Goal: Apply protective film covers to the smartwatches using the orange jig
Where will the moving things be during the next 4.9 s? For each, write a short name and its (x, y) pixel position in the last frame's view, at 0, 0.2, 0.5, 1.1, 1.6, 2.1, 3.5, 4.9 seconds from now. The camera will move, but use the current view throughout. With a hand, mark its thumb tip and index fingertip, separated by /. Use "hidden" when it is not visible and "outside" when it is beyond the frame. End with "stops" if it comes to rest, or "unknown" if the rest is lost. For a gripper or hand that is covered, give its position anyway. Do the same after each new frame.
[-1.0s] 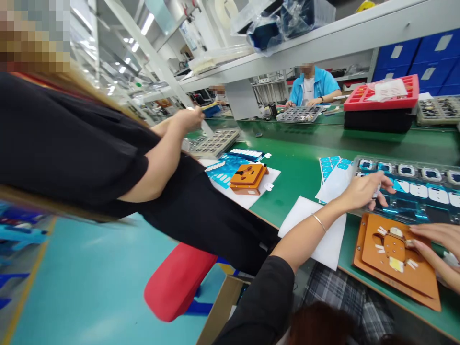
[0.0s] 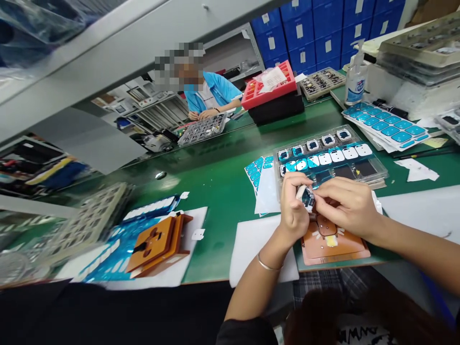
smartwatch body: (306, 198) (307, 198) (310, 199) (299, 201) (314, 210) (318, 216) hidden hidden
white film backing frame: hidden hidden hidden (335, 195) (315, 209) (318, 214) (317, 214) hidden
left hand: (290, 210)/(312, 185) (298, 216)/(313, 185) (305, 216)/(314, 188) (265, 184)/(302, 189) (280, 195)/(319, 198) (287, 195)/(323, 205) unknown
right hand: (318, 193)/(314, 203) (320, 192)/(316, 204) (322, 192)/(318, 202) (327, 190)/(334, 197) (322, 203)/(314, 211) (323, 203)/(314, 215) (324, 210)/(318, 213) unknown

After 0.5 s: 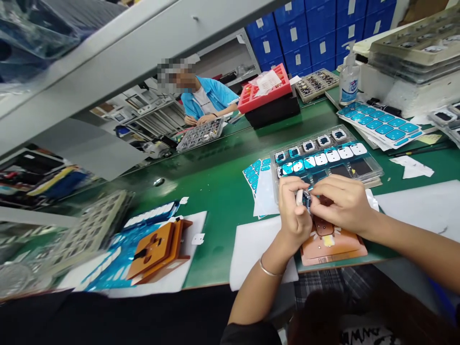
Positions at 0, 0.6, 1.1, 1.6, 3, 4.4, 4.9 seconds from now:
smartwatch body: (304, 199) (292, 202) (307, 211) (312, 216) hidden hidden (318, 196)
white film backing frame: hidden (329, 194) (309, 209) (312, 215) (311, 214) hidden hidden
left hand: (298, 216)/(308, 188) (257, 187)/(296, 190) (272, 197)/(313, 199) (280, 197)/(317, 205) unknown
right hand: (316, 192)/(312, 202) (321, 189)/(327, 197) (316, 203)/(307, 212) (317, 203)/(308, 215) (318, 210)/(313, 213) unknown

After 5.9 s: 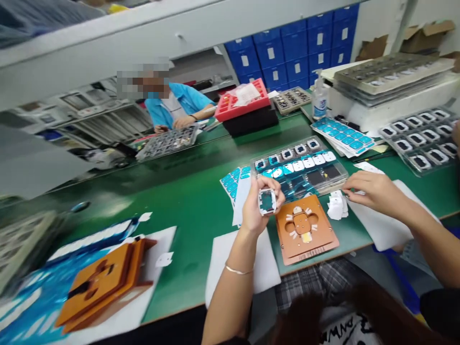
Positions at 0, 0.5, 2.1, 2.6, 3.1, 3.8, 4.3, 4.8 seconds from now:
orange jig with white tabs: (304, 228) (304, 228) (304, 228) (304, 228) (304, 228) (306, 231) (202, 215) (184, 206)
orange jig with black strip: (104, 285) (104, 285) (104, 285) (104, 285) (104, 285) (124, 274) (130, 272) (133, 271)
smartwatch body: (267, 200) (311, 242) hidden hidden hidden hidden hidden hidden
left hand: (260, 174)/(274, 191) (352, 256)/(325, 223) unknown
right hand: (349, 189)/(347, 195) (335, 220)/(331, 227) unknown

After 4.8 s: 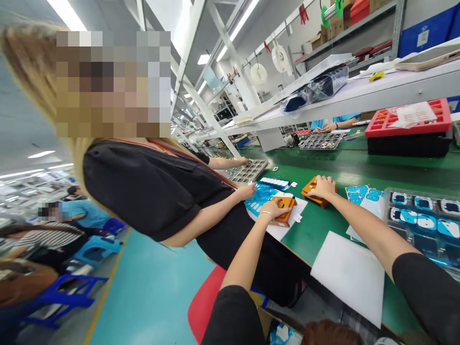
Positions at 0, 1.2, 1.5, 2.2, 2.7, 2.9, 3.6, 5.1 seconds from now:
orange jig with black strip: (282, 209) (434, 300) (432, 298) (448, 310) (438, 303) stops
empty blue film strip: (450, 251) (450, 251) (450, 251) (450, 251) (433, 241) (436, 240) outside (452, 240)
left hand: (284, 208)/(278, 205) outside/(419, 277) outside/(428, 272) outside/(425, 268) (396, 201)/(399, 219) (409, 216)/(404, 229) outside/(442, 255) outside/(436, 259)
right hand: (312, 187)/(316, 181) (448, 311)/(439, 283) outside/(451, 281) outside (453, 246)/(459, 233) (444, 251)/(450, 237) outside unknown

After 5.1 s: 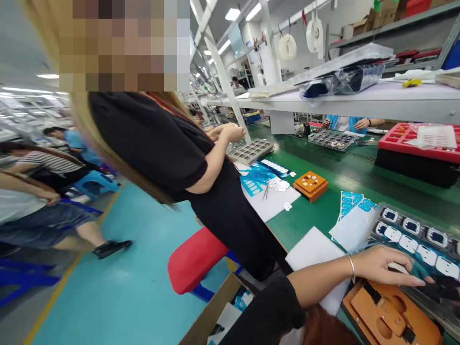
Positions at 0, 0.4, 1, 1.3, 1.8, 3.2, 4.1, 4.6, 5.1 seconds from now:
orange jig with white tabs: (310, 185) (310, 185) (310, 185) (310, 185) (313, 186) (346, 281) (397, 314) (401, 324) (401, 324)
orange jig with black strip: (390, 316) (390, 316) (388, 323) (384, 316) (379, 312) (303, 183) stops
empty blue film strip: (424, 268) (302, 251) hidden hidden hidden hidden hidden hidden hidden
small black watch screen: hidden hidden hidden hidden hidden hidden (437, 289) outside outside
left hand: (436, 297)/(403, 280) (282, 285)/(271, 291) (282, 290)/(278, 281) (319, 243)/(316, 239) (320, 189)/(308, 182) (363, 318)/(347, 273) outside/(402, 296) (422, 305)/(391, 259) (385, 225)/(379, 222)

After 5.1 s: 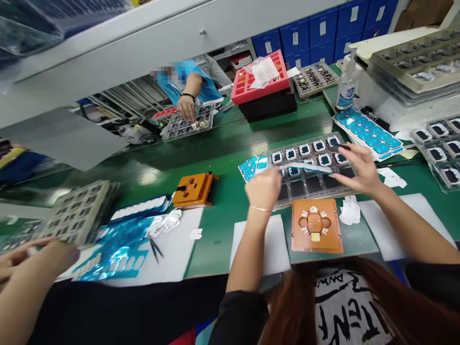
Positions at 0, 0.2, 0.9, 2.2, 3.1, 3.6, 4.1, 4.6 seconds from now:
blue film strip with white covers: (302, 167) (221, 186) (210, 219) stops
white backing sheet with blue stickers: (262, 168) (262, 168) (260, 186) (260, 187) (254, 180) (244, 187) (250, 186) (259, 184)
small black watch screen: (343, 148) (348, 143) (334, 155) (301, 180) hidden hidden hidden hidden
small blue protective film sticker: hidden hidden hidden hidden hidden (245, 164) (245, 160) (314, 187)
left hand: (273, 173)/(272, 172) (224, 191)/(215, 192) (265, 196)/(247, 191) (264, 179)/(250, 173) (257, 175)/(244, 168) (249, 173)/(249, 173) (249, 177)/(247, 169) (250, 173)/(247, 169)
right hand: (333, 171)/(333, 149) (339, 169)/(345, 143) (332, 178)/(332, 156) (297, 186)/(293, 183) (252, 143)/(254, 143) (251, 169)/(247, 165) (251, 163)/(243, 160) (311, 189)/(312, 179)

